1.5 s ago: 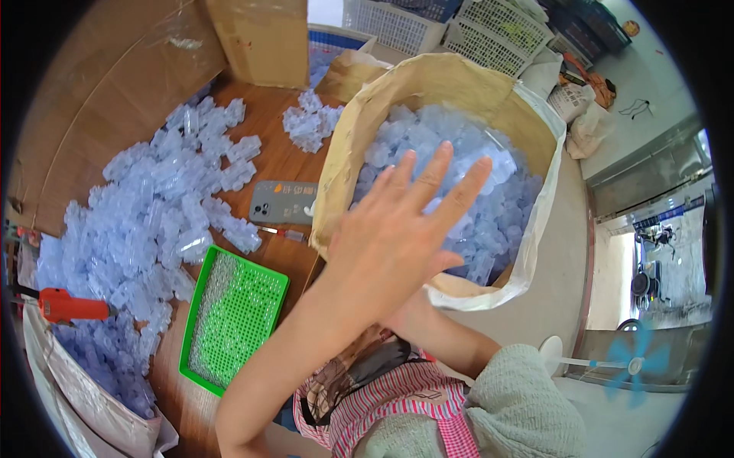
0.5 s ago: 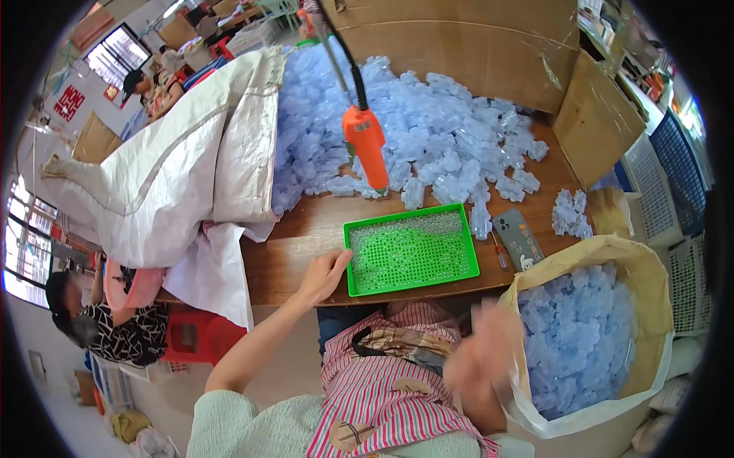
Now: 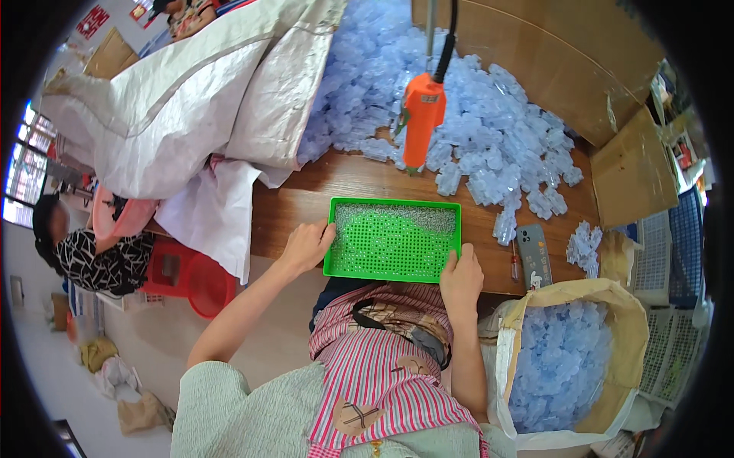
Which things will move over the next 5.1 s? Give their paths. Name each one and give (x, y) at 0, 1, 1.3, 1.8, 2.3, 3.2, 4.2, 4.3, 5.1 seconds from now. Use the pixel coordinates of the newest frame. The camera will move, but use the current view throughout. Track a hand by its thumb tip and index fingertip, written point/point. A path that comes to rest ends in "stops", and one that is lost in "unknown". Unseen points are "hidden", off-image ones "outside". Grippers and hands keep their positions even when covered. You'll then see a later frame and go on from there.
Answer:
green perforated tray of screws: (393, 240) (404, 240) (393, 236) (373, 247) (370, 234) (413, 221) (402, 214) stops
orange electric screwdriver: (421, 118) (421, 118) (421, 118) (421, 118) (421, 118) (421, 118) (443, 153) (445, 157) (466, 179)
translucent blue plastic part: (378, 149) (378, 149) (378, 149) (378, 149) (378, 149) (378, 149) (368, 156) (377, 176) (415, 186)
left hand: (332, 226)/(325, 233) (334, 226)/(321, 236) (332, 217)/(325, 198) (351, 225)/(338, 224) (334, 245)/(324, 256) (389, 272)/(400, 262) (392, 165)/(376, 136) (392, 169)/(389, 155) (428, 206)/(424, 169)
right hand: (454, 251)/(459, 253) (464, 253)/(465, 254) (448, 250)/(449, 253) (436, 236)/(446, 236) (405, 244)/(410, 243) (449, 165)/(469, 155) (450, 167)/(433, 162) (453, 166)/(436, 162) (484, 193)/(450, 184)

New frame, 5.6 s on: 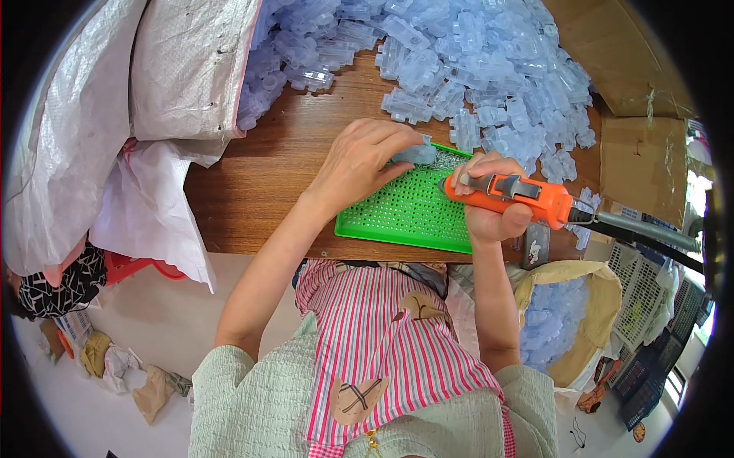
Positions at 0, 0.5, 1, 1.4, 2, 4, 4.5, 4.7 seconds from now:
orange electric screwdriver: (508, 196) (551, 224) (513, 173) (499, 179) (520, 192) (510, 192) stops
left hand: (405, 167)/(418, 139) (406, 164)/(412, 116) (408, 164)/(412, 116) (409, 161)/(414, 123) (408, 163)/(417, 129) stops
right hand: (527, 224)/(472, 169) (585, 314)/(532, 179) (543, 236)/(459, 126) (488, 247)/(432, 132) (542, 222)/(482, 165) (539, 228)/(471, 171) (529, 226)/(469, 171) (530, 229)/(469, 172)

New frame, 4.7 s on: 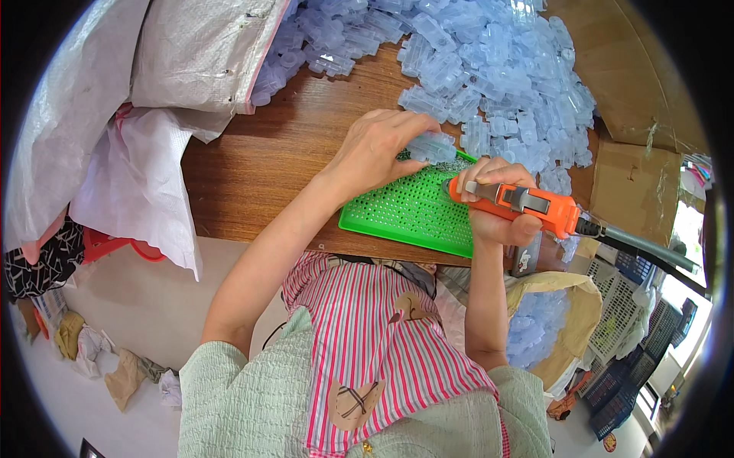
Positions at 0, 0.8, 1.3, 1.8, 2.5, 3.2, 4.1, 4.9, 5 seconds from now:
orange electric screwdriver: (515, 200) (539, 215) (514, 213) (531, 221) (511, 206) (533, 193) (533, 156) (558, 207) (555, 213)
translucent blue plastic part: (431, 148) (432, 148) (432, 149) (432, 150) (429, 148) (426, 146) (428, 147) (289, 145) (289, 145)
right hand: (541, 240)/(485, 179) (566, 296)/(511, 178) (521, 287)/(469, 168) (562, 281)/(504, 194) (536, 247)/(481, 181) (577, 275)/(499, 151) (580, 224)/(486, 122) (544, 196)/(528, 165) (546, 208)/(520, 166)

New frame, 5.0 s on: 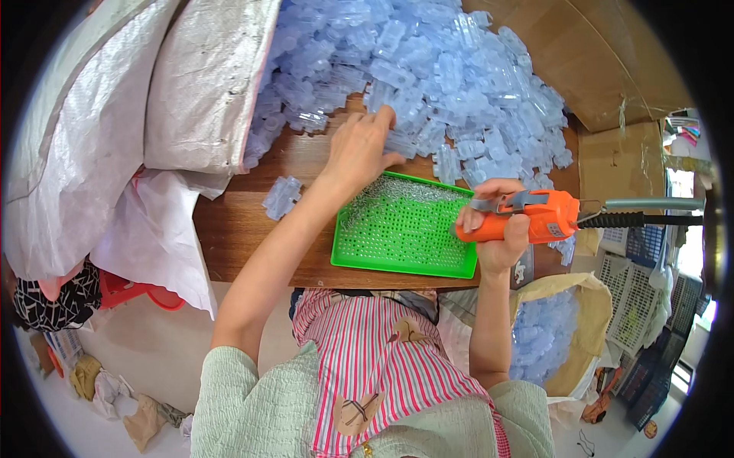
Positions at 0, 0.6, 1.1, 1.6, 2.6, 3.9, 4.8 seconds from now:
orange electric screwdriver: (520, 218) (495, 221) (498, 225) (493, 200) (496, 228) (493, 208) (482, 221)
translucent blue plastic part: (399, 143) (404, 185) stops
left hand: (396, 153)/(388, 122) (397, 195)/(405, 166) (400, 200)/(413, 163) (399, 198)/(401, 146) (401, 197)/(397, 148) stops
right hand: (505, 215)/(482, 182) (506, 230)/(458, 197) (515, 247)/(464, 202) (525, 248)/(455, 161) (518, 245)/(463, 207) (513, 240)/(456, 174) (499, 243)/(450, 202)

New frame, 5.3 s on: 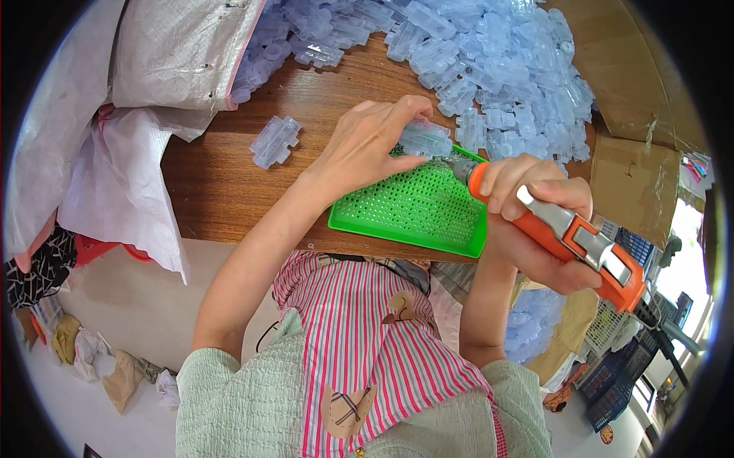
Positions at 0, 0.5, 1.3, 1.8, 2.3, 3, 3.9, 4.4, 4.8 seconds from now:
orange electric screwdriver: (559, 235) (526, 210) (529, 213) (552, 234) (525, 186) (546, 173) (554, 213) (534, 212) (535, 210)
translucent blue plastic part: (425, 140) (426, 138) (423, 138) (423, 139) (416, 139) (418, 140) (287, 123) stops
left hand: (419, 158)/(425, 108) (424, 157)/(426, 111) (415, 156)/(423, 108) (416, 158)/(421, 106) (422, 154)/(422, 103) (419, 159)/(426, 117) (433, 68)/(413, 37) (411, 161)/(437, 121) (412, 158)/(433, 103)
right hand: (589, 307)/(543, 188) (528, 253)/(484, 162) (544, 240)/(493, 179) (579, 296)/(530, 195) (557, 260)/(474, 126) (593, 236)/(497, 122) (565, 222)/(521, 172) (543, 223)/(498, 170) (547, 223)/(499, 170)

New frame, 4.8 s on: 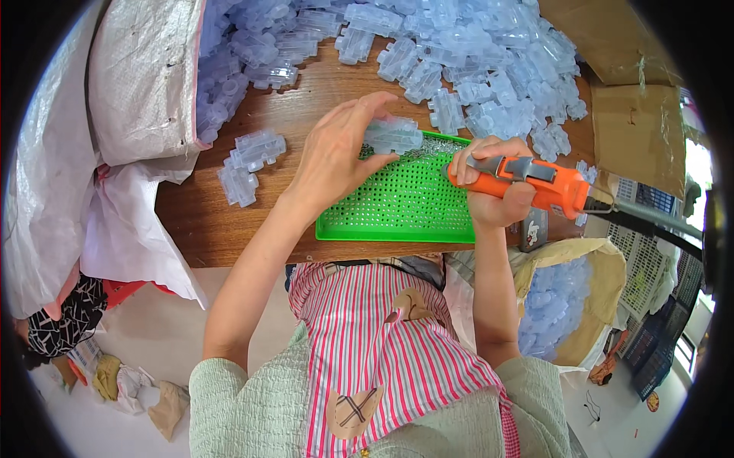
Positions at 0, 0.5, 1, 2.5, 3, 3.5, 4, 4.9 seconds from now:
orange electric screwdriver: (521, 182) (531, 171) (539, 162) (566, 201) (517, 160) (491, 164) (527, 178) (545, 195)
left hand: (389, 155)/(392, 95) (393, 152)/(387, 96) (394, 151)/(392, 101) (393, 152)/(400, 101) (397, 151)/(393, 99) (396, 148)/(396, 108) (394, 150)/(398, 114) (395, 152)/(398, 115)
right hand: (535, 194)/(475, 148) (586, 234)/(476, 112) (602, 216)/(488, 99) (614, 263)/(541, 148) (574, 224)/(457, 104) (458, 200)/(406, 98) (556, 196)/(486, 148) (583, 270)/(510, 141)

